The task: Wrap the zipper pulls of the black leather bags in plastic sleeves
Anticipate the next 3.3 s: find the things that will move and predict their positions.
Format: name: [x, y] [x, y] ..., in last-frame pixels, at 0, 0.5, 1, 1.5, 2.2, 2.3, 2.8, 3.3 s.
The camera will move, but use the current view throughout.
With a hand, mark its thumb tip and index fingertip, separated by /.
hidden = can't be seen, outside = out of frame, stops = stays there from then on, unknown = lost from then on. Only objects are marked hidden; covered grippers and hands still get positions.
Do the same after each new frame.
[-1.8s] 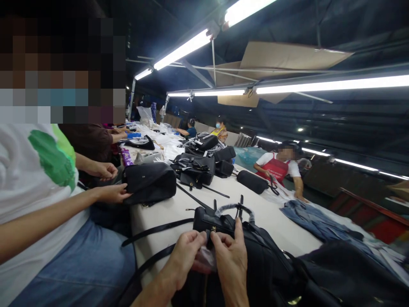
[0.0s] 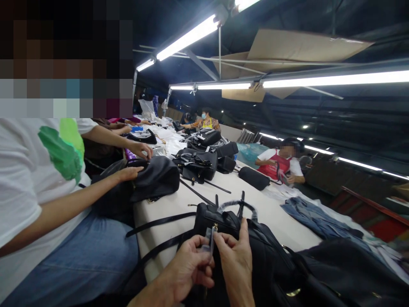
clear plastic sleeve: [209, 243] [209, 249] [209, 251] [209, 251] [207, 252] [207, 252] [206, 252] [206, 255]
left hand: [218, 257]/[212, 247] [216, 229]/[214, 245] [218, 230]/[212, 237] [216, 235]/[211, 237] [212, 242]/[222, 241] [212, 242]/[224, 242] [216, 235]/[213, 249] [217, 235]/[211, 248]
right hand: [216, 228]/[244, 219] [217, 227]/[242, 221] [216, 230]/[243, 222] [218, 227]/[246, 220] [217, 228]/[226, 221] [217, 227]/[226, 219] [215, 226]/[239, 221] [216, 230]/[238, 225]

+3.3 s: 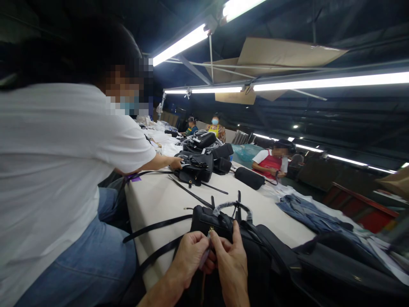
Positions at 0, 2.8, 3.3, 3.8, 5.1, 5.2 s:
clear plastic sleeve: [205, 254] hidden hidden [211, 244] [209, 238] [210, 238]

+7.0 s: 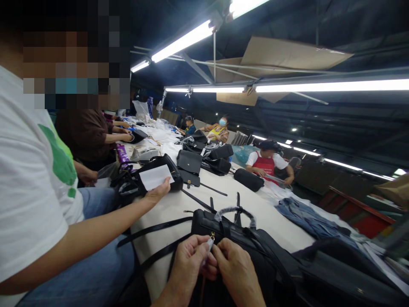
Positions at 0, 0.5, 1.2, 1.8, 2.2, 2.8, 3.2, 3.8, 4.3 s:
clear plastic sleeve: [208, 248] [209, 251] [213, 268] [207, 268] [202, 271] [207, 270] [205, 268] [209, 267] [210, 266]
left hand: [213, 240]/[213, 242] [213, 249]/[215, 245] [201, 237]/[204, 242] [210, 246]/[205, 253] [210, 238]/[207, 250] [213, 250]/[206, 263] [210, 245]/[206, 254] [222, 246]/[213, 251] [222, 242]/[211, 249]
right hand: [216, 245]/[218, 263] [215, 243]/[218, 268] [210, 240]/[218, 258] [209, 241]/[209, 256] [207, 244]/[208, 261] [209, 247]/[208, 262] [214, 254]/[204, 244] [228, 241]/[210, 237] [225, 243]/[211, 240]

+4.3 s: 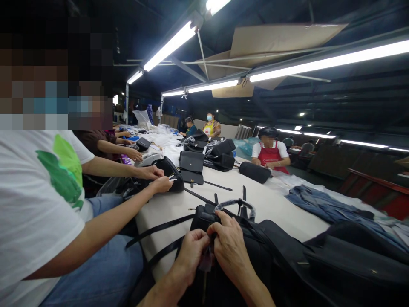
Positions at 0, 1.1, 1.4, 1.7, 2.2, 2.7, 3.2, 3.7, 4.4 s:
clear plastic sleeve: [206, 258] [201, 253] [201, 254] [204, 247] [204, 244] [204, 254] [203, 248] [204, 243] [200, 256]
left hand: [216, 234]/[208, 242] [210, 237]/[207, 241] [210, 236]/[205, 243] [209, 234]/[205, 242] [206, 246]/[204, 245] [208, 241]/[205, 245] [206, 249]/[207, 246] [209, 249]/[203, 248] [203, 231]/[212, 254]
right hand: [221, 236]/[208, 234] [204, 250]/[196, 256] [200, 245]/[197, 249] [199, 247]/[197, 249] [196, 246]/[193, 256] [207, 244]/[195, 254] [198, 244]/[194, 253] [197, 250]/[191, 262] [223, 232]/[224, 246]

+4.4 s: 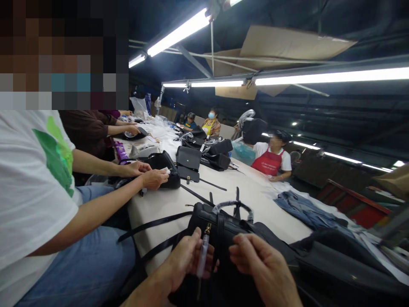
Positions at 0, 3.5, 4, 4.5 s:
black leather backpack: [227, 254] [306, 250] [302, 243] [302, 248]
left hand: [207, 231]/[213, 254] [240, 256]/[246, 246] [253, 260]/[256, 269] [245, 239]/[250, 248]

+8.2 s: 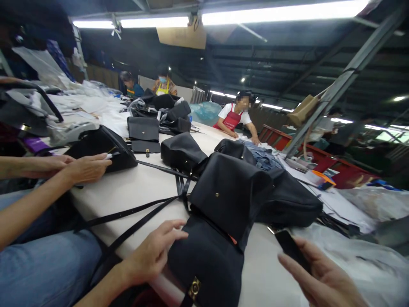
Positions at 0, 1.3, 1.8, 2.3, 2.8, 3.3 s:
black leather backpack: [217, 217] [236, 184] [229, 192] [249, 195] [258, 203] [265, 213]
small flat black rectangular piece: [293, 252] hidden [290, 149] [252, 151] [276, 153] [324, 197]
left hand: [164, 253]/[192, 238] [222, 161]/[220, 164] [297, 221]/[279, 225] [302, 235]/[306, 235] [243, 167]/[248, 165] [264, 178]/[279, 178]

